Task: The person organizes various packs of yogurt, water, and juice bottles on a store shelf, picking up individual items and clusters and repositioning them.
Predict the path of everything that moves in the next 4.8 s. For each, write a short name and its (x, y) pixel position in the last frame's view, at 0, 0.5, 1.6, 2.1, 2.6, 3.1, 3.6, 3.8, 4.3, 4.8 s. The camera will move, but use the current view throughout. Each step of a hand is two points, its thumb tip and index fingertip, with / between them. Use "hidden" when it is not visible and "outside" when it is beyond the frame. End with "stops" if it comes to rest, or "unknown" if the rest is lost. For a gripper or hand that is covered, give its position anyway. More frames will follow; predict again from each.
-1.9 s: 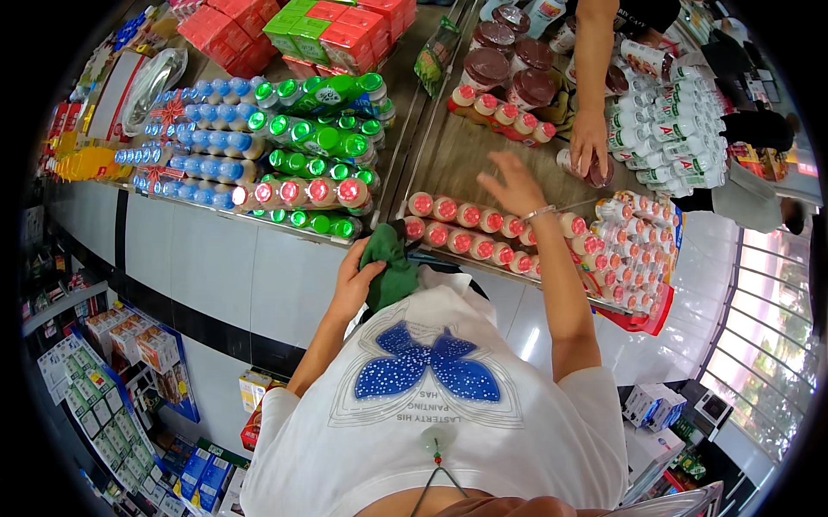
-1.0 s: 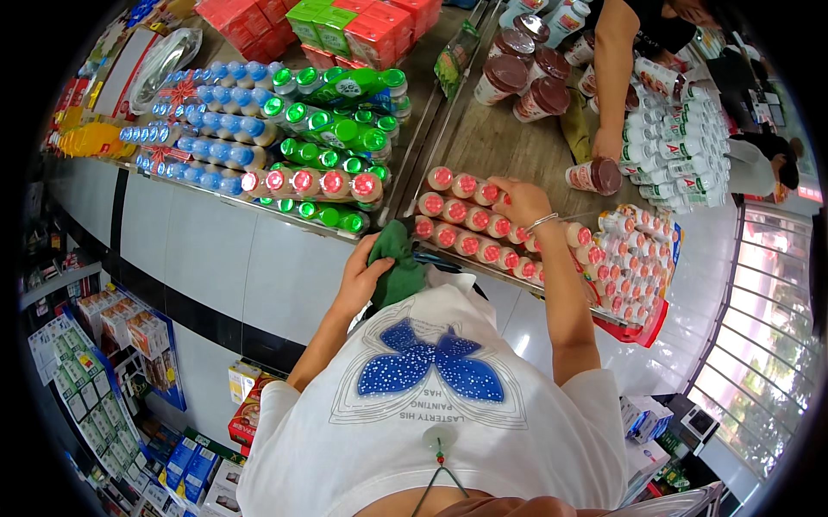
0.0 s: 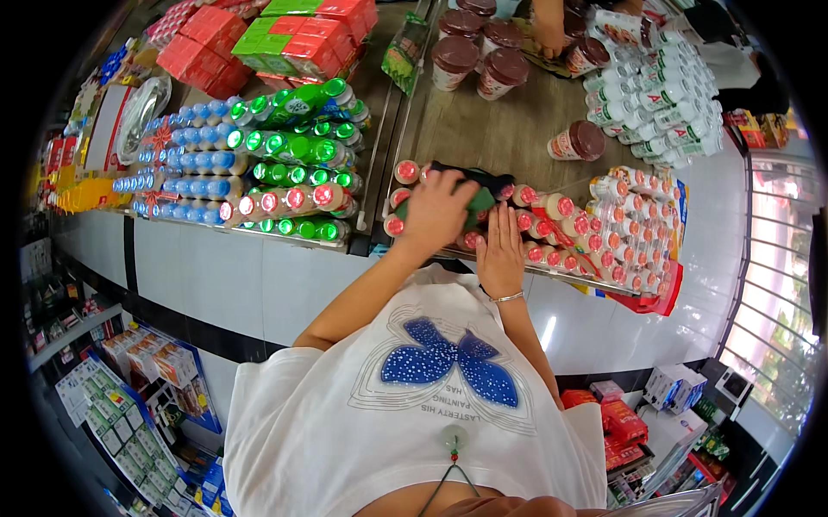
green and black cloth: (476, 194) (486, 213) (283, 306) (310, 292) (324, 300) (323, 294) (389, 307) (444, 311) (398, 287) (363, 290)
pack of red-capped yogurt bottles: (282, 203) (282, 203) (292, 200) (462, 225) (473, 207) (449, 207) (470, 200) stops
left hand: (460, 210)/(473, 185) (465, 239)/(472, 212) (270, 302)/(285, 288) (292, 289)/(312, 262) (307, 297)/(324, 274) (308, 290)/(323, 266) (352, 307)/(374, 272) (370, 248)/(380, 226) (398, 308)/(395, 249) (356, 294)/(355, 248)
right hand: (481, 240)/(496, 209) (482, 243)/(492, 212) (304, 222)/(302, 192) (467, 242)/(461, 206) (469, 220)/(461, 185) (474, 209)/(471, 183) (400, 302)/(405, 264) (454, 290)/(457, 268) (418, 298)/(421, 263) (549, 240)/(568, 227)

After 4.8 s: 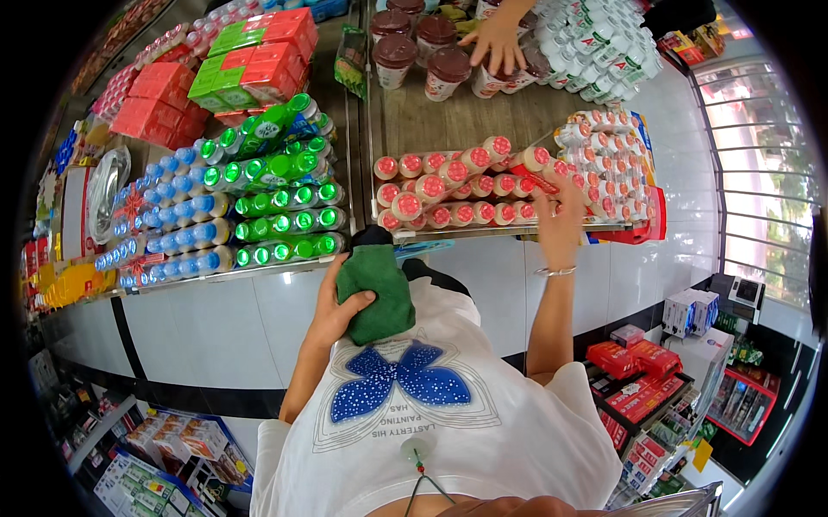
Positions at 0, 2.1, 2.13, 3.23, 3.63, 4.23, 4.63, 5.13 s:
green and black cloth: (375, 290) (377, 288) (377, 288) (374, 287) (359, 283) (256, 252) (321, 214) (288, 317)
pack of red-capped yogurt bottles: (559, 177) (560, 201) (560, 201) (544, 186) stops
left hand: (371, 294)/(356, 252) (373, 292)/(358, 251) (373, 292)/(358, 251) (371, 291)/(353, 251) (354, 289)/(338, 251) (259, 257)/(236, 251) (330, 252)/(315, 221) (286, 313)/(280, 294)
right hand: (536, 191)/(550, 175) (577, 198)/(563, 172) (574, 198)/(561, 174) (558, 182)/(547, 155) (451, 196)/(425, 169) (399, 286)/(389, 282) (377, 305)/(368, 303) (342, 322)/(337, 318)

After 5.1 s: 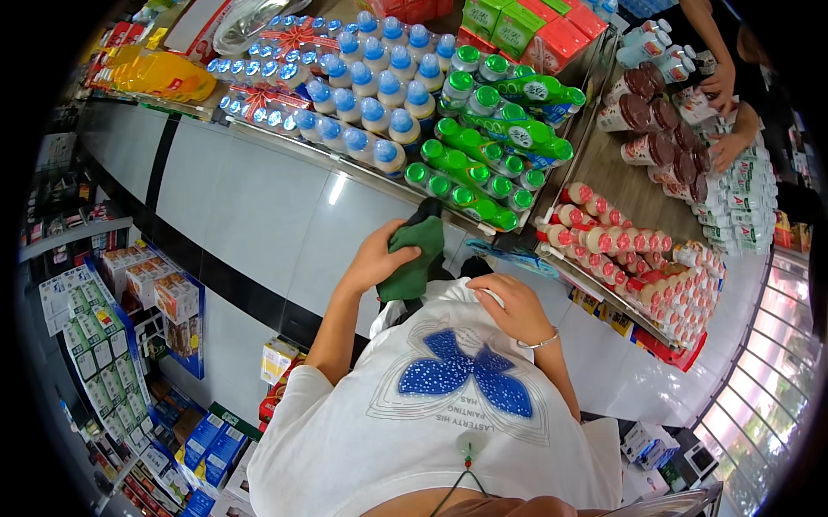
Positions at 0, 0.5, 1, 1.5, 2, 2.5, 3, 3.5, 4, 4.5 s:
green and black cloth: (413, 255) (411, 249) (406, 263) (374, 238) (405, 209) (432, 231) (380, 238) (383, 237) (388, 231) (486, 143)
pack of green-capped bottles: (461, 196) (461, 196) (459, 195) (459, 202) (564, 268) (523, 247) (466, 205) (459, 199) stops
left hand: (418, 251)/(415, 228) (414, 245)/(408, 223) (410, 260)/(400, 237) (380, 235)/(375, 213) (446, 212)/(445, 197) (427, 230)/(433, 205) (376, 231)/(376, 213) (385, 229)/(386, 209) (390, 224)/(389, 199) (495, 186)/(498, 169)
right hand: (481, 295)/(474, 288) (483, 274)/(480, 261) (473, 224)/(479, 192) (469, 220)/(478, 191) (547, 306)/(581, 293) (530, 281)/(555, 253) (477, 222)/(481, 193) (486, 196)/(497, 176) (495, 188)/(503, 172) (496, 232)/(525, 209)

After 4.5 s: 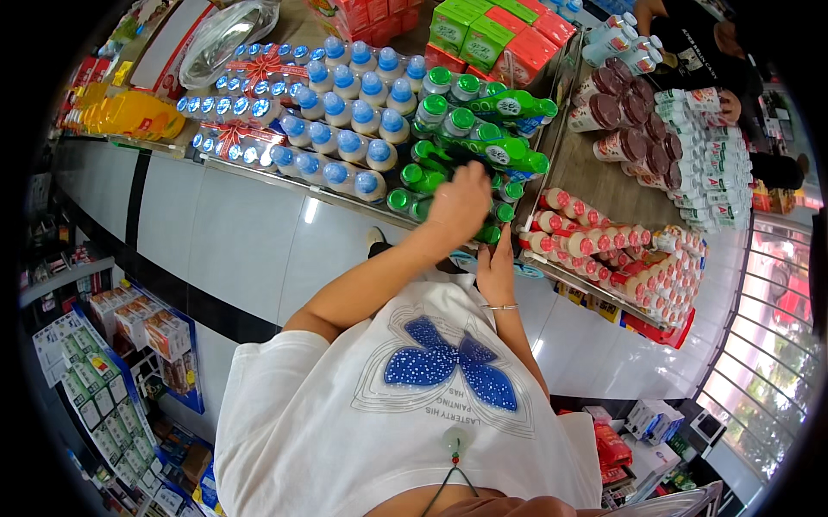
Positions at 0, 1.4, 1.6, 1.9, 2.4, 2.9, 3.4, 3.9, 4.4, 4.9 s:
green and black cloth: (463, 162) (478, 120) (507, 158) (461, 207) (449, 207) (445, 206) (448, 206) (449, 207) (452, 205) (454, 203)
left hand: (475, 203)/(477, 185) (490, 100)/(491, 74) (507, 143)/(515, 113) (453, 209)/(464, 183) (441, 217)/(447, 191) unknown
right hand: (480, 245)/(506, 220) (528, 186)/(548, 160) (522, 189)/(551, 160) (499, 218)/(523, 196) (465, 221)/(471, 199) stops

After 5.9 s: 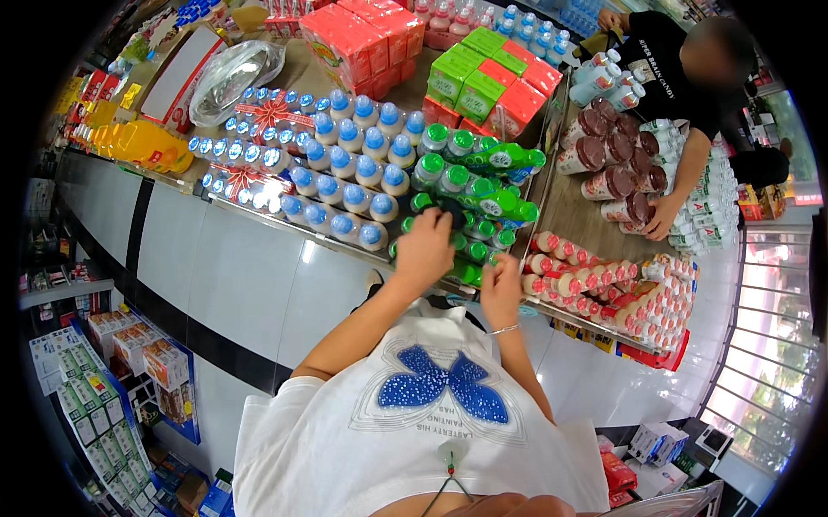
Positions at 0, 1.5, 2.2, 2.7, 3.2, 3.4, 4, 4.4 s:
green and black cloth: (446, 217) (481, 273) (473, 263) (423, 276) (312, 195) (346, 219) (358, 101) (335, 129)
left hand: (450, 248)/(451, 220) (444, 247)/(455, 218) (445, 246)/(458, 219) (425, 275)/(427, 247) (316, 221)/(311, 190) (336, 236)/(334, 204) (355, 122)/(362, 92) (327, 128)/(326, 98)
right hand: (489, 267)/(493, 262) (485, 298)/(490, 271) (479, 271)/(489, 249) (457, 290)/(458, 261) (451, 252)/(453, 253) stops

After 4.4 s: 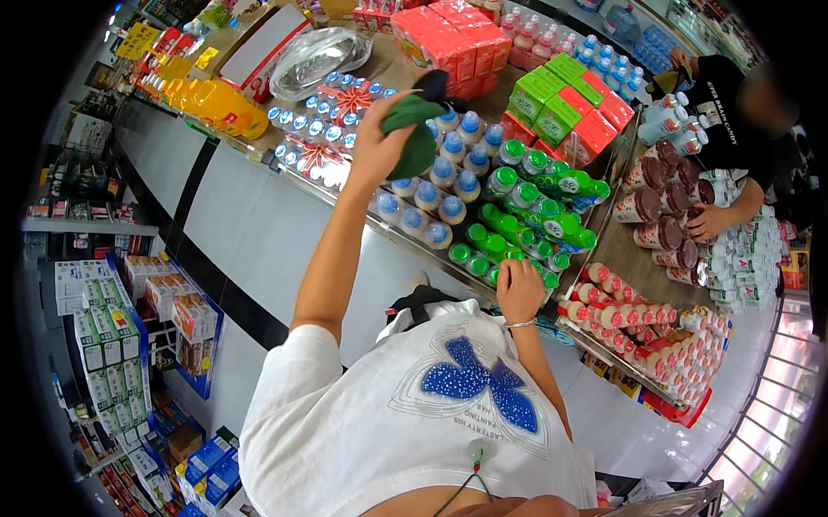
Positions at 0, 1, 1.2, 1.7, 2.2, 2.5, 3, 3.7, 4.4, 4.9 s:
green and black cloth: (417, 127) (362, 277) (359, 254) (394, 233) (371, 241) (352, 280) (338, 287) (343, 281) (346, 192) (427, 202)
pack of blue-capped milk bottles: (404, 215) (396, 202) (455, 213) (555, 338) (502, 280) (386, 212) (411, 217) stops
pack of blue-capped milk bottles: (417, 193) (417, 193) (417, 193) (417, 193) (417, 193) (417, 193) (417, 193) (415, 190) (451, 170) (539, 288)
left hand: (409, 124)/(411, 96) (353, 271)/(356, 259) (359, 256)/(356, 232) (436, 240)/(431, 234) (367, 234)/(373, 225) (350, 274)/(355, 265) (335, 282)/(339, 272) (342, 272)/(345, 259) (338, 198)/(353, 171) (410, 208)/(408, 192)
right hand: (505, 266)/(507, 267) (405, 214)/(415, 200) (490, 224)/(502, 214) (572, 358)/(581, 350) (530, 307)/(541, 285) (417, 235)/(420, 205) (411, 226)/(417, 205) (439, 203)/(443, 181) (478, 208)/(497, 191) (554, 327)/(570, 328)

